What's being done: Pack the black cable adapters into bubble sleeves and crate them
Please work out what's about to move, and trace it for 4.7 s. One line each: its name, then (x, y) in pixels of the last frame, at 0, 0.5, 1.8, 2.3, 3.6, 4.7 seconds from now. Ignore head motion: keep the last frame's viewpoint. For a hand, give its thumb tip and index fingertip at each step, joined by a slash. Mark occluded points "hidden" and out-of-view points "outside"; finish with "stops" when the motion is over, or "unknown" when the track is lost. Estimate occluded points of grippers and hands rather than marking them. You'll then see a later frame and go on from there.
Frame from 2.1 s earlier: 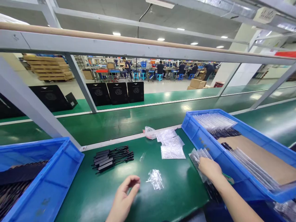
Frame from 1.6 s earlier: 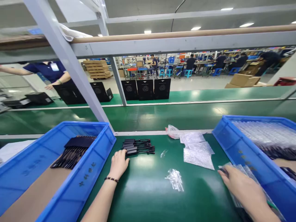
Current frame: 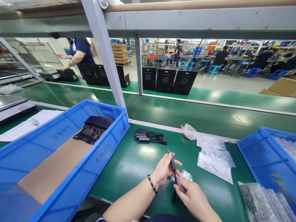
black cable adapter: (173, 164) (179, 169) (178, 167) (177, 166) (179, 158) (188, 175)
clear bubble sleeve: (215, 166) (215, 166) (215, 166) (215, 166) (214, 165) (200, 157)
left hand: (172, 152)/(174, 157) (175, 158)/(182, 173) (176, 157)/(179, 165) (176, 157)/(178, 164) (180, 167)/(180, 163) (188, 184)/(186, 164)
right hand: (175, 185)/(182, 195) (190, 165)/(191, 173) (185, 162)/(187, 164) (186, 162)/(188, 165) (208, 168)/(211, 171) (202, 175)/(198, 178)

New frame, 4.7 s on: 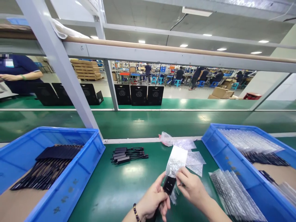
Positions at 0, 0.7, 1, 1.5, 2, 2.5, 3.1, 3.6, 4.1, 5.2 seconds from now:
black cable adapter: (169, 185) (175, 170) (173, 179) (177, 186) (221, 188) (217, 184) hidden hidden hidden hidden
black cable adapter: (123, 160) (123, 160) (123, 160) (123, 160) (123, 160) (123, 160) (122, 166) (151, 179) (156, 183) (157, 184)
clear bubble sleeve: (176, 162) (178, 165) (175, 179) (177, 185) (220, 185) (216, 182) hidden hidden hidden hidden
green utility knife: (197, 194) (192, 190) (191, 198) (229, 208) (263, 216) (258, 218) hidden hidden hidden hidden
left hand: (170, 195)/(167, 173) (173, 193)/(174, 184) (172, 197)/(175, 186) (177, 197)/(176, 190) (159, 181)/(158, 181) (119, 165)/(118, 160) (124, 167)/(126, 165) (152, 167)/(146, 157) (152, 173)/(161, 180) (153, 175)/(157, 183)
right hand: (180, 180)/(178, 184) (178, 172)/(184, 183) (173, 184)/(177, 195) (181, 186)/(184, 198) (226, 189)/(222, 191) (212, 183)/(216, 186) (184, 179)/(189, 185) (155, 201)/(161, 213) (168, 179)/(169, 184) (162, 173)/(169, 184)

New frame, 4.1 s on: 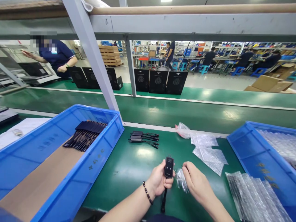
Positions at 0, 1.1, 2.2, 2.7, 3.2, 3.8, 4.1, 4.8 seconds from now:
black cable adapter: (169, 168) (170, 169) (171, 170) (169, 168) (171, 161) (177, 170) (173, 163) (179, 172)
clear bubble sleeve: (209, 160) (209, 160) (209, 160) (209, 160) (207, 155) (200, 171) (189, 163) (188, 158)
green utility knife: hidden hidden hidden hidden hidden (222, 190) (200, 188) (203, 189)
left hand: (166, 159)/(174, 167) (167, 161)/(170, 169) (168, 161)/(171, 169) (168, 161)/(169, 167) (174, 168)/(173, 166) (178, 181)/(182, 176) (176, 173)/(178, 169) (179, 181)/(177, 163)
right hand: (182, 168)/(182, 173) (177, 162)/(183, 173) (178, 162)/(181, 171) (182, 167)/(187, 178) (203, 156)/(206, 158) (211, 162)/(209, 170) (186, 165)/(185, 168) (184, 170)/(188, 178)

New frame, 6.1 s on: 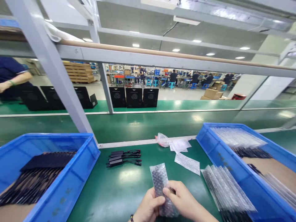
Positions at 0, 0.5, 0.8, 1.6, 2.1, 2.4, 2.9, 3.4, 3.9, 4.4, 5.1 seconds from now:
black cable adapter: (161, 188) (209, 184) (209, 182) hidden hidden hidden hidden hidden hidden (205, 143) outside
clear bubble sleeve: (162, 187) (210, 183) (212, 182) hidden hidden hidden hidden hidden hidden (231, 144) outside
green utility knife: (218, 203) (244, 206) (249, 207) (210, 192) (190, 185) stops
bunch of bubble-sleeved adapters: (228, 190) (228, 190) (228, 190) (228, 190) (222, 187) (223, 192) (230, 215) (227, 215) (240, 210) outside outside
left hand: (167, 198)/(169, 191) (152, 177)/(153, 180) (151, 176)/(151, 178) (212, 184)/(208, 178) (218, 187)/(209, 178) (212, 176)/(211, 177) (221, 196)/(221, 188) (216, 185)/(215, 184) unknown
right hand: (163, 188)/(165, 198) (210, 183)/(210, 186) (212, 182)/(211, 184) (202, 185)/(195, 175) (229, 182)/(233, 176) (233, 184)/(234, 176) outside/(236, 198) outside/(219, 189) outside/(233, 182) outside outside

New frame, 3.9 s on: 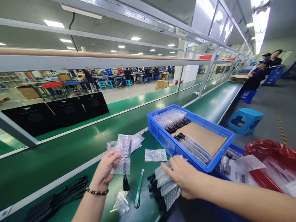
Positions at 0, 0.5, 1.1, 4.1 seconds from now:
black cable adapter: hidden (125, 146) (187, 114) hidden
clear bubble sleeve: hidden (122, 147) (190, 114) hidden
bunch of bubble-sleeved adapters: (167, 183) (200, 132) (204, 140) hidden
right hand: (182, 191)/(163, 162) (202, 138)/(206, 124) (207, 131)/(204, 118) unknown

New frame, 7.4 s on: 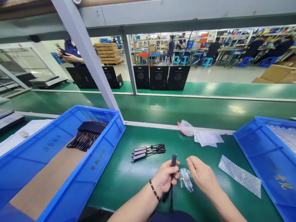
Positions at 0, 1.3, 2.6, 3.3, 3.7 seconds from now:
black cable adapter: (173, 163) (177, 166) (181, 162) (188, 175) (187, 167)
clear bubble sleeve: (240, 176) (240, 176) (242, 174) (203, 161) (192, 162)
left hand: (179, 167)/(177, 164) (174, 159)/(179, 163) (184, 172)/(183, 170) (191, 182)/(184, 163) (185, 173)/(187, 172)
right hand: (188, 160)/(190, 168) (182, 158)/(186, 168) (222, 163)/(223, 168) (201, 177)/(199, 181) (192, 168)/(193, 177)

